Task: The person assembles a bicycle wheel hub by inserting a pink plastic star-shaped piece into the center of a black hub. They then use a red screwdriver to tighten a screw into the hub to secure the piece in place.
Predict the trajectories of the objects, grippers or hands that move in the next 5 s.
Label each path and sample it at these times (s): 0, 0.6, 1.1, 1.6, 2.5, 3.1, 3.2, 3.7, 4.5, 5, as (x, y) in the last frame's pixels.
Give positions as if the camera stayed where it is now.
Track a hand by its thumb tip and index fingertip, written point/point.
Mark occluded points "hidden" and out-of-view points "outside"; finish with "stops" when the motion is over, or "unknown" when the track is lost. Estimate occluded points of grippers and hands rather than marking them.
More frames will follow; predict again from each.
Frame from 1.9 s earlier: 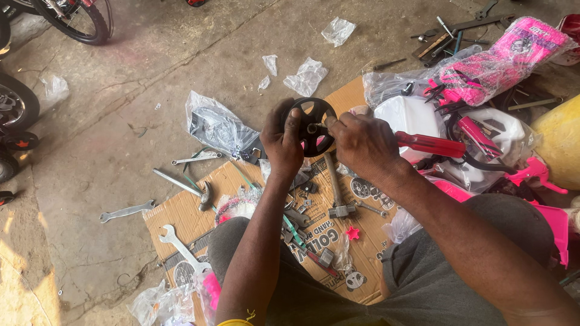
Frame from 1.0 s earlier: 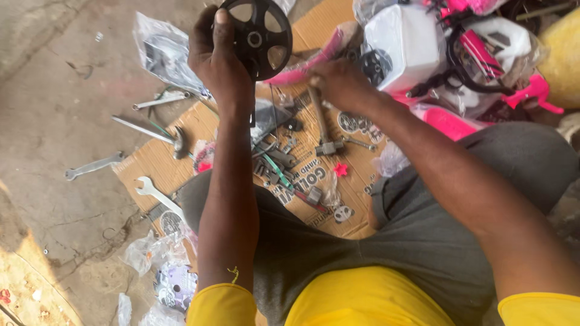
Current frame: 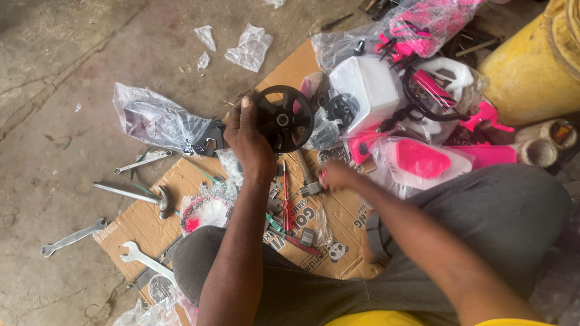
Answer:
black training wheel with bracket: (282, 120) (303, 127) (304, 124) (303, 124) (297, 118) (291, 113) (290, 111) (290, 106) (306, 104) (298, 128)
pink star-shaped hub cap: (324, 175) (346, 103) (344, 104) (336, 106) (329, 102) (321, 114) (319, 115) (312, 115) (313, 112) (308, 128)
left hand: (244, 102)/(256, 97) (259, 111)/(278, 102) (260, 109)/(276, 99) (261, 108)/(275, 99) (269, 114)/(267, 99) (274, 116)/(262, 97) (276, 118)/(261, 99) (274, 124)/(259, 100) (290, 121)/(266, 91) (299, 122)/(277, 114)
right hand: (320, 179)/(314, 173) (360, 111)/(340, 84) (355, 116)/(333, 86) (346, 119)/(327, 89) (347, 100)/(330, 88) (328, 125)/(320, 104) (323, 126)/(321, 104) (314, 121)/(314, 107) (311, 120)/(319, 60) (296, 140)/(296, 96)

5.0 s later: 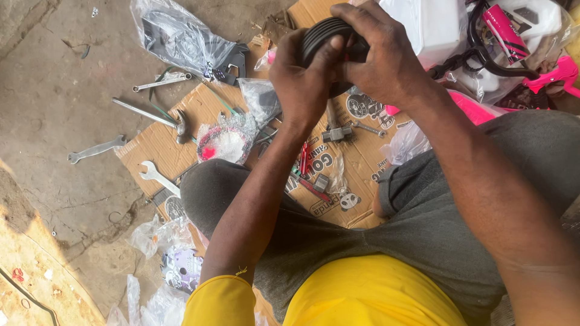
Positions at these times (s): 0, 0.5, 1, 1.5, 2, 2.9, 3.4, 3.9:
black training wheel with bracket: (333, 53) (304, 69) (373, 59) (353, 44) (339, 83) (341, 81) (341, 80) (344, 72)
pink star-shaped hub cap: (347, 50) (305, 73) (371, 60) (353, 44) (339, 83) (342, 82) (343, 81) (345, 72)
pink and white backrest in plastic bag: (467, 109) (467, 109) (467, 109) (467, 109) (503, 117) (494, 127) stops
left hand: (336, 44)/(311, 33) (293, 46)/(286, 45) (349, 39)/(352, 29) (331, 29)/(338, 38) (325, 67)/(329, 70) (329, 70)/(327, 71) (329, 69)/(329, 70) (331, 57)/(332, 60)
right hand: (328, 68)/(337, 9) (302, 89)/(307, 22) (407, 73)/(416, 22) (417, 81)/(415, 59) (453, 127)/(446, 122) (386, 74)/(377, 48) (381, 115)/(384, 98) (359, 129)/(358, 106)

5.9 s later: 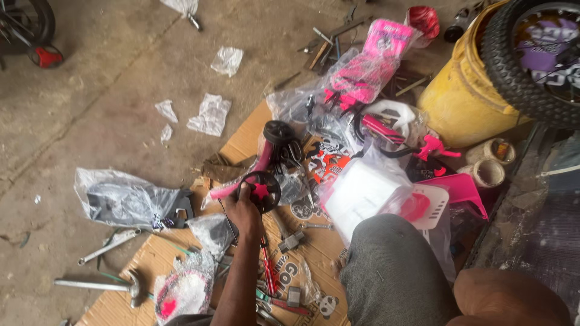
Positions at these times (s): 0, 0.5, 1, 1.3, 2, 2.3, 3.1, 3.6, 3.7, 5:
black training wheel with bracket: (260, 191) (256, 191) (254, 196) (254, 197) (228, 197) (242, 189) (245, 198) (238, 202) (235, 203) (169, 262)
pink star-shaped hub cap: (261, 191) (256, 192) (254, 196) (254, 197) (227, 197) (242, 190) (245, 198) (237, 202) (235, 203) (167, 266)
white basket in plastic bag: hidden hidden (321, 306) (321, 306) (331, 233) (333, 235) (326, 217) (327, 145) (363, 117) hidden
left hand: (244, 185)/(247, 187) (240, 182)/(244, 183) (240, 183)/(244, 183) (239, 183)/(247, 184) (216, 189)/(219, 189) (226, 184)/(233, 184) (224, 189)/(231, 191) (217, 192)/(224, 192) (213, 196)/(220, 195) (275, 246)/(262, 238)

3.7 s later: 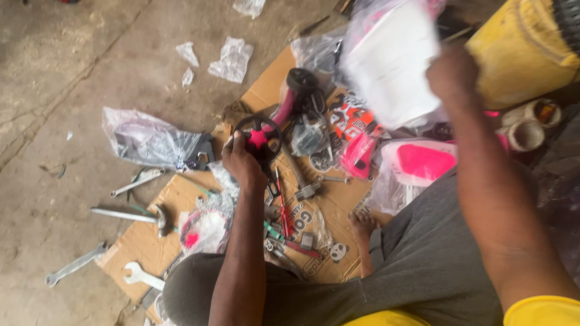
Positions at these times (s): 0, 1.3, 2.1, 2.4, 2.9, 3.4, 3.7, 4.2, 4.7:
black training wheel with bracket: (258, 138) (199, 175) (267, 163) (266, 152) (266, 152) (266, 152) (266, 152) (266, 152) hidden
black training wheel with bracket: (302, 81) (302, 81) (302, 81) (302, 81) (299, 78) (295, 62) (286, 92) (204, 152) (247, 141)
pink star-shaped hub cap: (258, 138) (197, 177) (265, 163) (265, 151) (265, 151) (265, 151) (265, 151) (265, 151) hidden
white basket in plastic bag: (394, 63) hidden (449, 69) stops
left hand: (235, 134)/(241, 135) (294, 185)/(281, 178) (204, 227)/(202, 227) (201, 227)/(198, 229) (197, 232)/(197, 233) (197, 230)/(194, 232) (196, 190)/(196, 187) (201, 173)/(223, 141) (242, 165)/(255, 144)
right hand: (428, 59)/(437, 52) (221, 130)/(225, 127) (285, 153)/(282, 142) (308, 104)/(310, 88) (301, 91)/(304, 66) (304, 72)/(301, 71) (305, 100)/(294, 99) (249, 176)/(228, 138) (276, 117)/(256, 135)

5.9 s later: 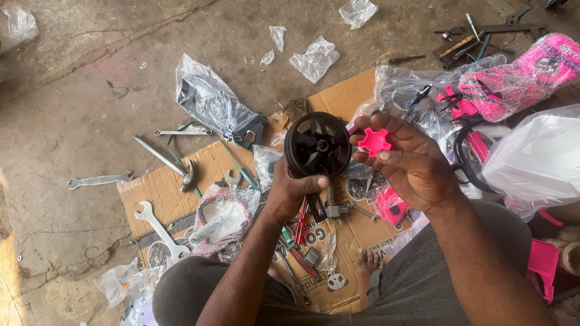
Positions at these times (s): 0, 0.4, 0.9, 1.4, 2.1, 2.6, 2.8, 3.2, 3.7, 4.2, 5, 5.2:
black training wheel with bracket: (320, 146) (317, 157) (315, 163) (320, 160) (319, 158) (316, 159) (316, 159) (325, 149) (342, 160) (341, 178) (389, 145) (447, 125)
pink star-shaped hub cap: (374, 141) (370, 143) (359, 142) (367, 139) (347, 157) (337, 160) (336, 158) (339, 147) (347, 161) (341, 181) (387, 143) (446, 121)
left hand: (322, 176)/(319, 146) (280, 149)/(307, 140) (276, 152)/(307, 140) (284, 149)/(315, 137) (299, 164)/(311, 147) (304, 166)/(312, 150) (308, 167)/(314, 151) (315, 156)/(320, 148) (322, 143)/(343, 142) (317, 157)/(341, 152) (339, 161)/(342, 163) (329, 153)/(330, 154)
right hand: (381, 156)/(374, 121) (376, 162)/(367, 125) (366, 155)/(361, 127) (377, 147)/(372, 127) (350, 173)/(345, 142) (339, 175)/(336, 147) (337, 172)/(335, 148) (341, 159)/(345, 148) (350, 173)/(352, 128) (343, 194)/(338, 145) (406, 140)/(413, 125) (451, 123)/(462, 120)

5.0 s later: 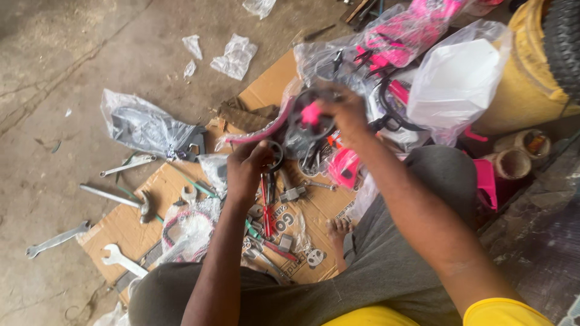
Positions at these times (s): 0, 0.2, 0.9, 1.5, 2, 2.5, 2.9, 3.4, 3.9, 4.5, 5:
black training wheel with bracket: (271, 155) (271, 155) (263, 153) (346, 84) (362, 117) stops
black training wheel with bracket: (313, 114) (363, 81) (332, 155) stops
pink star-shaped hub cap: hidden (264, 155) (260, 151) (316, 131) (362, 114) stops
pink star-shaped hub cap: (311, 113) (360, 77) (329, 155) stops
black handlebar with pink fittings: (396, 95) (396, 95) (396, 95) (396, 95) (396, 95) (396, 95) (396, 95) hidden hidden (319, 80) (319, 80)
white bicycle part in plastic bag: hidden hidden (410, 78) (410, 78) (410, 78) (410, 78) (410, 78) hidden hidden (295, 201) (295, 198)
left hand: (262, 143)/(269, 144) (249, 138)/(255, 138) (200, 146)/(207, 145) (229, 129)/(235, 130) (217, 144)/(231, 145) (214, 152)/(221, 153) (217, 152)/(224, 154) (223, 155)/(230, 156) (239, 145)/(201, 131) (250, 175)/(247, 168) (259, 176)/(240, 178)
right hand: (319, 104)/(322, 89) (359, 78)/(368, 72) (272, 163)/(272, 158) (334, 89)/(346, 79) (382, 16)/(365, 27) (322, 68)/(330, 44) (334, 62)/(334, 53) unknown

